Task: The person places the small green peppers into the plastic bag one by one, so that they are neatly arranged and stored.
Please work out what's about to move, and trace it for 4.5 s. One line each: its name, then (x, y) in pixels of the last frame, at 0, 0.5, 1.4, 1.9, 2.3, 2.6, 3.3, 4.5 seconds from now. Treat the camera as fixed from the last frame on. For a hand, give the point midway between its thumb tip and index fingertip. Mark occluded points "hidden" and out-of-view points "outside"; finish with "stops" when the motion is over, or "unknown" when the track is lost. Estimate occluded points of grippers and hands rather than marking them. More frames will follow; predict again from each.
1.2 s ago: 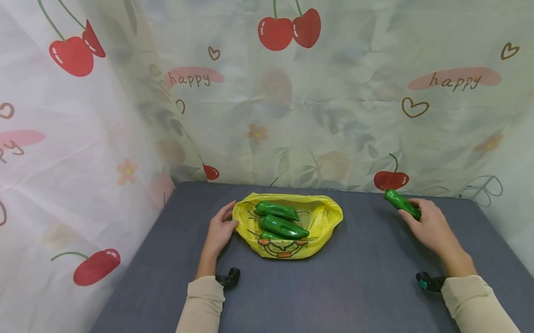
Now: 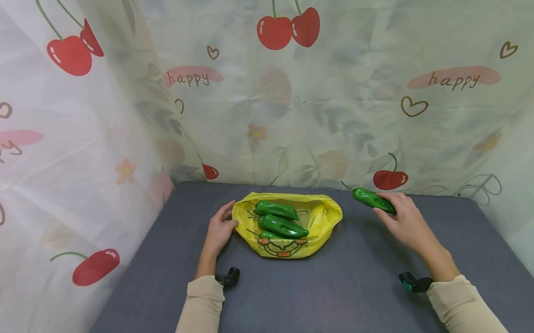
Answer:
small green pepper: (375, 201) (357, 200) (322, 203) (300, 208) (284, 219) (277, 223) (277, 238) (281, 237)
left hand: (237, 209) (237, 208) (237, 208) (237, 207) (237, 208) (237, 207) (236, 208) (232, 195)
right hand: (371, 202) (355, 202) (321, 204) (302, 210) (286, 219) (279, 222) (277, 221) (307, 195)

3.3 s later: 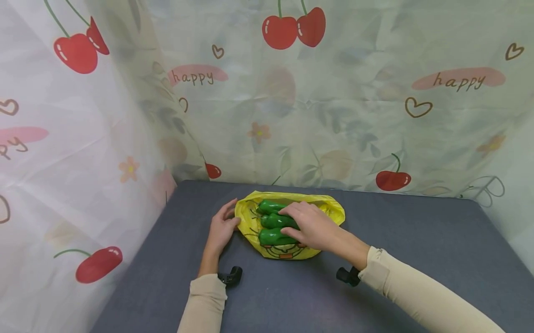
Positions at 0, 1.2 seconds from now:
left hand: (239, 207) (235, 194)
right hand: (280, 221) (310, 195)

